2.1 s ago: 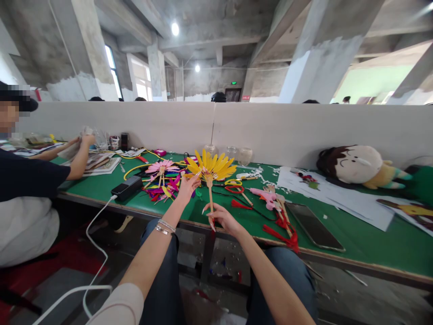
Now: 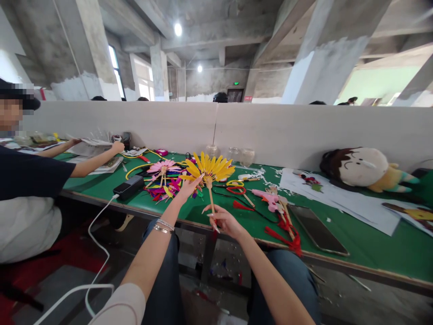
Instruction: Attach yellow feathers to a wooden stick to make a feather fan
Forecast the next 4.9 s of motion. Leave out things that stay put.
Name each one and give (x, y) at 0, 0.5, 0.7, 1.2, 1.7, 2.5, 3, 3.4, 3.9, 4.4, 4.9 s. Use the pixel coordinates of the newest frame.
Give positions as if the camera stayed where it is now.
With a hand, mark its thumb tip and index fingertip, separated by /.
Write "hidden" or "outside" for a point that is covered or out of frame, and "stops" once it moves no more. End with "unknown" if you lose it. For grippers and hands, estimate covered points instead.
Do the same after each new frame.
left hand: (203, 176)/(202, 178) (202, 176)/(199, 187) (201, 175)/(199, 186) (202, 176)/(201, 184) (202, 177)/(201, 185) (201, 175)/(204, 177) (202, 175)/(203, 173) (202, 174)/(204, 173) (202, 175)/(203, 181) unknown

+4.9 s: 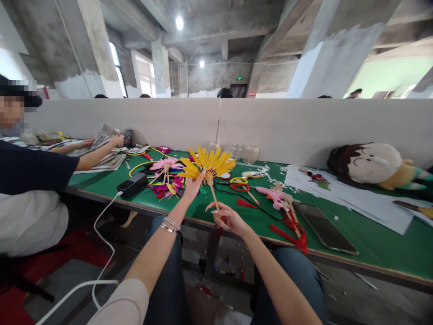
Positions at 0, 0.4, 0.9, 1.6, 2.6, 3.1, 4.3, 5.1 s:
yellow feather fan with wooden handle: (209, 175) (209, 175) (209, 175) (210, 176) (206, 177) (203, 178) (230, 171) (211, 173)
left hand: (205, 171)/(206, 175) (204, 172)/(205, 177) (203, 172)/(203, 183) (205, 174)/(202, 183) (183, 165)/(176, 160) (179, 168)/(174, 163) (188, 170)/(179, 169) (219, 193)/(226, 194)
right hand: (214, 212)/(208, 208) (214, 211)/(209, 207) (215, 208)/(211, 206) (215, 210)/(208, 206) (215, 209)/(209, 206) (215, 211)/(210, 209) (222, 197)/(220, 194) (215, 205)/(216, 196)

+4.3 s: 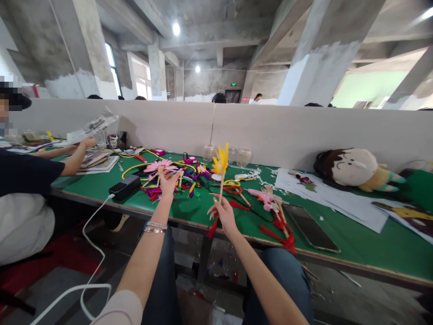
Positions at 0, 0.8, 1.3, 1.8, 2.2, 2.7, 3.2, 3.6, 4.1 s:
yellow feather fan with wooden handle: (223, 173) (204, 175) (216, 180) (208, 191) (213, 191) stops
pink hot glue gun: (266, 198) (266, 198) (266, 198) (266, 198) (266, 198) (266, 198) (264, 197) (273, 193) (275, 182)
left hand: (181, 172)/(173, 171) (211, 195)/(218, 196) (213, 199)/(214, 202) (209, 204)/(206, 200) (211, 201)/(210, 198) (212, 200)/(208, 200) (209, 203)/(207, 200) stops
right hand: (214, 199)/(213, 196) (208, 207)/(209, 197) (202, 210)/(203, 216) (206, 212)/(208, 222) (208, 214)/(208, 222) (221, 205)/(223, 212) (255, 199)/(270, 197) (267, 193)/(275, 199) (267, 183)/(266, 187)

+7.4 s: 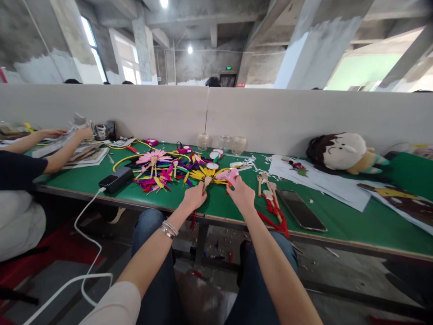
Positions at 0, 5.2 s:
pink hot glue gun: (229, 175) (257, 182)
left hand: (205, 192)/(203, 188) (109, 125)/(110, 132)
right hand: (228, 184)/(235, 180) (216, 170)/(214, 168)

